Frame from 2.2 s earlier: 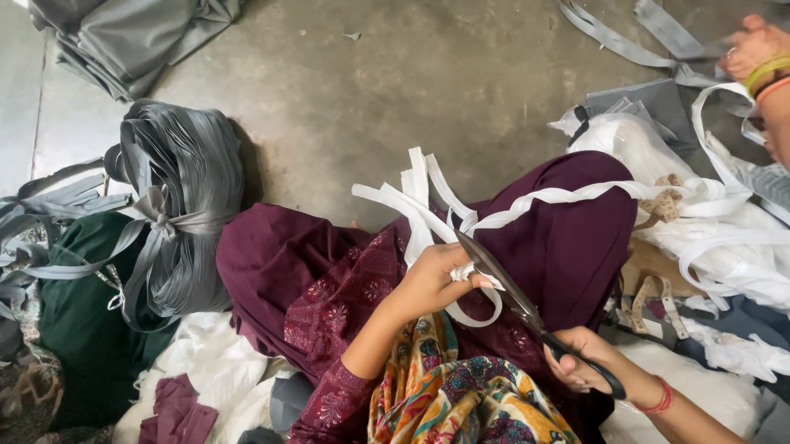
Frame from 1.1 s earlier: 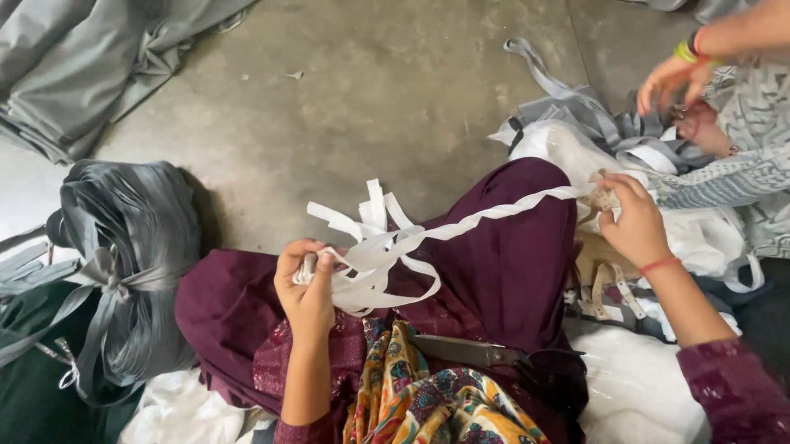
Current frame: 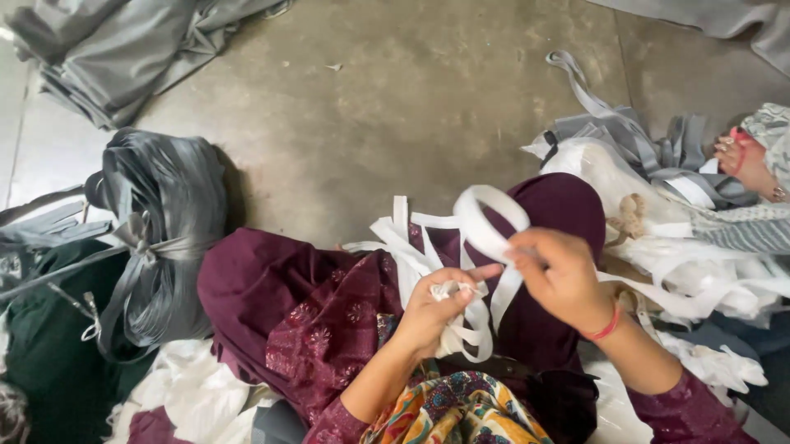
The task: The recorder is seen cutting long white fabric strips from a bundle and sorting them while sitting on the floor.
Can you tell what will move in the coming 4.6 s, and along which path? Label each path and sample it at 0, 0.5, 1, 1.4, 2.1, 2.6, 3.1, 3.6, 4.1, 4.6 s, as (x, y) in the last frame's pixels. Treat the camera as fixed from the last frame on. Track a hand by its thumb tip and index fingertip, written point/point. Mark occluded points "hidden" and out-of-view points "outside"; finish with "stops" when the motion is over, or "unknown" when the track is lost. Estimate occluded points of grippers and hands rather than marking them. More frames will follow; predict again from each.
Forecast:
bunch of cut white strips: (432, 277) (389, 267) (375, 262) (378, 259) (397, 254) (404, 253) (403, 251) (402, 250) (378, 269) (354, 271)
long white fabric strip: (506, 222) (484, 245) (512, 234) (521, 236) (536, 275) (537, 274) (540, 276) (538, 275) (455, 291) (463, 273)
left hand: (467, 290)/(469, 292) (356, 235)/(361, 232) (338, 233)/(345, 225) (344, 234)/(345, 228) (417, 270)/(415, 265) (421, 268)/(419, 264) (422, 269)/(419, 255) (410, 267)/(405, 259) (329, 252)/(321, 250) (286, 249)/(278, 248)
right hand: (519, 248)/(520, 243) (593, 261)/(599, 255) (692, 253)/(697, 255) (683, 251)/(691, 251) (440, 266)/(441, 265) (440, 270)/(436, 265) (421, 285)/(418, 265) (429, 299)/(427, 295) (498, 316)/(515, 314) (602, 296)/(604, 299)

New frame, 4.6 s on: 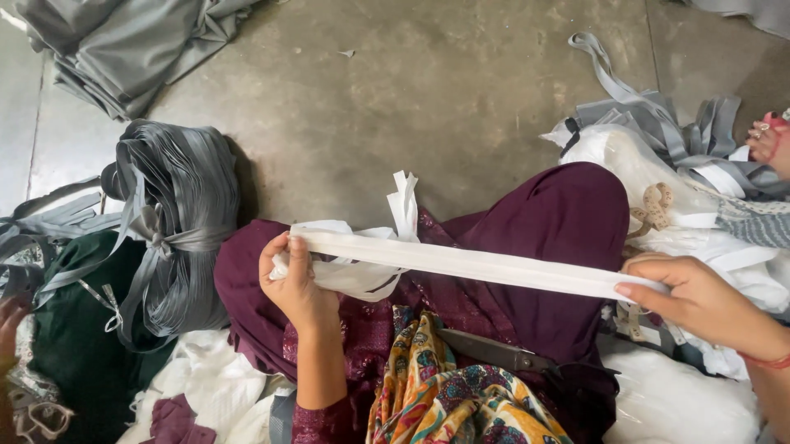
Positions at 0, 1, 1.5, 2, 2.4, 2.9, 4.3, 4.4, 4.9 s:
bunch of cut white strips: (364, 261) (363, 259) (362, 259) (361, 260) (361, 259) (361, 254) (409, 237) (412, 237) (411, 246)
long white fabric strip: (475, 265) (481, 247) (475, 242) (474, 241) (475, 240) (561, 207) (500, 254) (518, 241) (535, 251)
left hand: (297, 239)/(289, 237) (267, 238)/(263, 232) (271, 239)/(268, 232) (271, 239)/(267, 235) (261, 240)/(259, 240) (259, 249)/(272, 230) (466, 270)/(459, 260) (450, 272)/(445, 265) (384, 235)/(376, 234)
right hand: (619, 290)/(621, 293) (689, 254)/(678, 246) (680, 249)/(680, 240) (674, 249)/(675, 238) (684, 247)/(682, 237) (637, 238)/(633, 232) (534, 249)/(529, 236) (579, 223)/(573, 210) (559, 357)/(552, 337)

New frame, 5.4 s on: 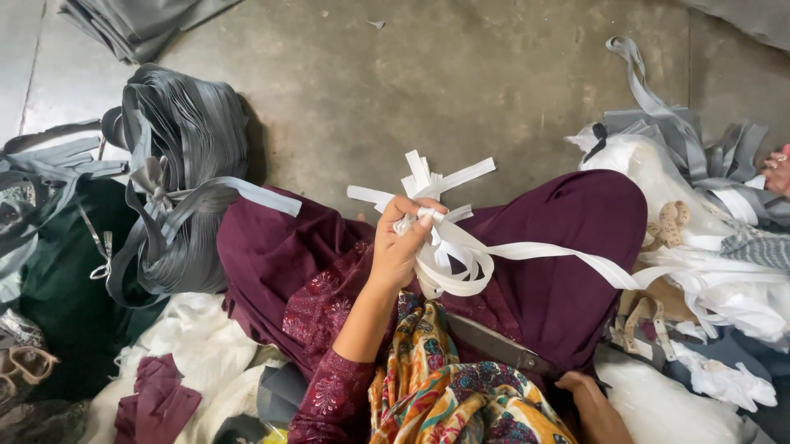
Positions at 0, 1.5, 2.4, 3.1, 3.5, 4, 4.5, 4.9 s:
large black-handled scissors: (531, 361) (567, 351) (541, 342) (532, 329) (548, 356) (533, 361) stops
bunch of cut white strips: (438, 234) (443, 239) (449, 241) (445, 237) (438, 229) (430, 225) (438, 230) (421, 247)
long white fabric strip: (562, 252) (569, 244) (582, 247) (573, 245) (565, 241) (562, 237) (570, 232) (530, 294)
left hand: (426, 218)/(419, 216) (453, 242)/(446, 236) (496, 294)/(500, 279) (489, 292)/(491, 272) (448, 227)/(450, 205) (428, 221)/(421, 210) (448, 264)/(441, 255) (384, 238)/(364, 229)
right hand: (570, 408)/(562, 381) (635, 401)/(572, 381) (611, 382)/(545, 374) (564, 367)/(559, 377) (561, 402)/(560, 380) (530, 338)/(527, 322) (455, 282)/(457, 258) (487, 315)/(490, 305)

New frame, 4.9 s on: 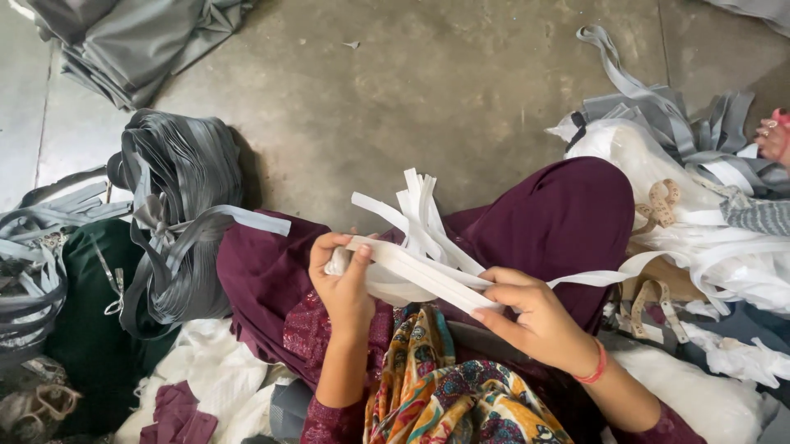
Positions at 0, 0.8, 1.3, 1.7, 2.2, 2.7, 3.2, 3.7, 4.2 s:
bunch of cut white strips: (407, 253) (376, 256) (372, 260) (370, 262) (362, 261) (370, 257) (369, 257) (368, 258) (347, 249)
long white fabric strip: (518, 290) (479, 278) (503, 257) (519, 253) (527, 247) (509, 235) (506, 232) (504, 233) (549, 207)
left hand: (371, 247)/(352, 241) (332, 244)/(312, 244) (312, 238)/(294, 239) (309, 235)/(294, 237) (292, 236)/(278, 239) (287, 236)/(272, 241) (290, 231)/(275, 237) (290, 230)/(277, 235) (234, 241)/(231, 232)
right hand: (478, 314)/(481, 304) (567, 311)/(575, 312) (666, 274)/(656, 280) (706, 266)/(713, 270) (730, 261)/(713, 248) (708, 243)/(713, 234) (706, 240)/(704, 232) (696, 242)/(696, 234) (688, 236)/(682, 228)

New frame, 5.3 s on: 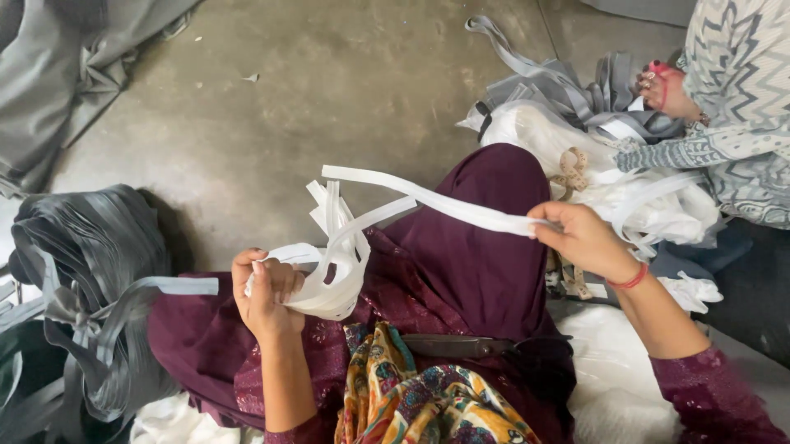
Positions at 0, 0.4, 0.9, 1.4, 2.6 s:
bunch of cut white strips: (323, 271) (323, 273) (328, 274) (349, 268) (342, 278)
long white fabric strip: (444, 203) (453, 204) (454, 188) (454, 200) (482, 263)
left hand: (256, 265)/(261, 259) (265, 262)/(268, 258) (263, 270)/(264, 265) (312, 258)/(320, 256) (382, 320)/(377, 305)
right hand: (541, 227)/(533, 223) (562, 237)/(555, 232) (548, 221)/(544, 215) (548, 242)/(542, 237) (394, 322)/(391, 312)

